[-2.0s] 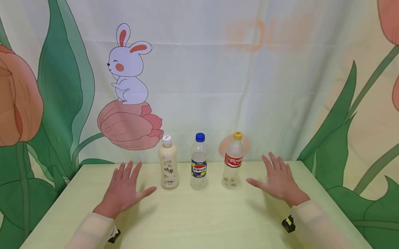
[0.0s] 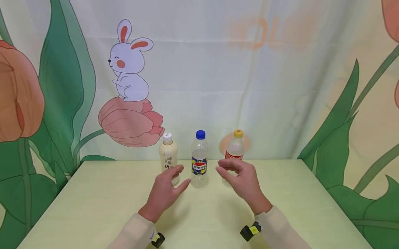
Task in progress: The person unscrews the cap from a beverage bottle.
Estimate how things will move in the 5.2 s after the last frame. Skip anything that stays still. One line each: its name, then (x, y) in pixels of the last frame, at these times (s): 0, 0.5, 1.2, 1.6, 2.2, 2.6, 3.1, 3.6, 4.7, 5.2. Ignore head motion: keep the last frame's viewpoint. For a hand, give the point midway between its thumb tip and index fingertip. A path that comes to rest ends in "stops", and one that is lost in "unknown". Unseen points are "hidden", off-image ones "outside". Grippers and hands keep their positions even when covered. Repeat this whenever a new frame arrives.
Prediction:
clear Pepsi bottle with blue label: (199, 163) (199, 163) (199, 163) (199, 163) (200, 161) (199, 161) (199, 162) (200, 163) (202, 171) (203, 178)
blue bottle cap: (201, 134) (201, 134) (201, 134) (201, 134) (201, 134) (201, 134) (200, 134) (201, 135) (205, 141) (206, 146)
left hand: (185, 168) (189, 162) (192, 157) (193, 155) (196, 155) (196, 154) (196, 155) (197, 157) (200, 164) (201, 169)
right hand: (211, 162) (204, 148) (199, 137) (196, 134) (195, 132) (195, 132) (193, 133) (194, 134) (197, 140) (198, 145)

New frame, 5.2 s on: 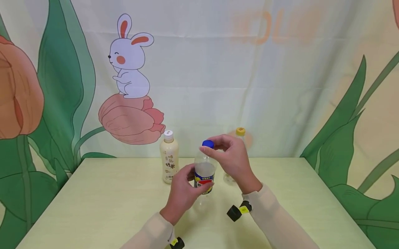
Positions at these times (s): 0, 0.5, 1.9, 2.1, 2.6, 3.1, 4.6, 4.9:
clear Pepsi bottle with blue label: (204, 177) (207, 184) (207, 190) stops
blue bottle cap: (208, 145) (210, 149) (210, 155) (210, 156) (211, 157) (212, 156) (208, 154) (208, 154)
left hand: (203, 168) (206, 174) (206, 180) (206, 180) (206, 179) stops
right hand: (199, 144) (200, 149) (201, 154) (201, 154) (200, 152) (202, 154) (198, 152) (198, 151)

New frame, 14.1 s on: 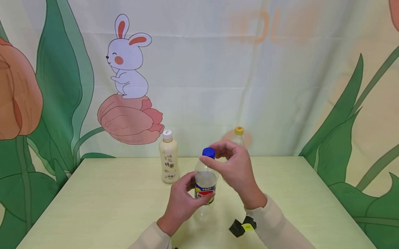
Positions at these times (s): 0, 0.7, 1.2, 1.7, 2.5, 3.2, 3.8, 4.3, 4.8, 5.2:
clear Pepsi bottle with blue label: (205, 186) (205, 186) (205, 186) (205, 187) (204, 185) (202, 171) (203, 161) (201, 157) stops
blue bottle cap: (209, 152) (208, 152) (209, 152) (208, 152) (211, 150) (208, 168) (204, 185) (201, 190) stops
left hand: (205, 177) (204, 177) (205, 176) (204, 176) (204, 175) (200, 164) (201, 155) (199, 151) stops
right hand: (200, 151) (200, 149) (201, 151) (200, 150) (203, 148) (200, 164) (197, 179) (195, 185) stops

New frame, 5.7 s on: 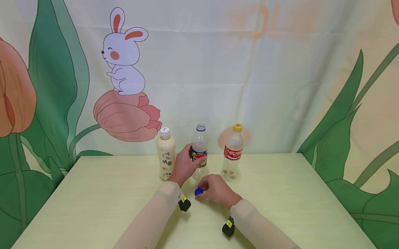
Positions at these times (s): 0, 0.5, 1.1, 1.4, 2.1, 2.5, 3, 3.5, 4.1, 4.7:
left hand: (197, 148) (196, 149) (191, 155) (191, 159) (196, 166) (211, 167) (220, 157) (221, 151) (225, 147) (228, 148)
right hand: (193, 186) (192, 185) (197, 176) (199, 175) (207, 168) (219, 155) (230, 136) (231, 127) (228, 125) (227, 126)

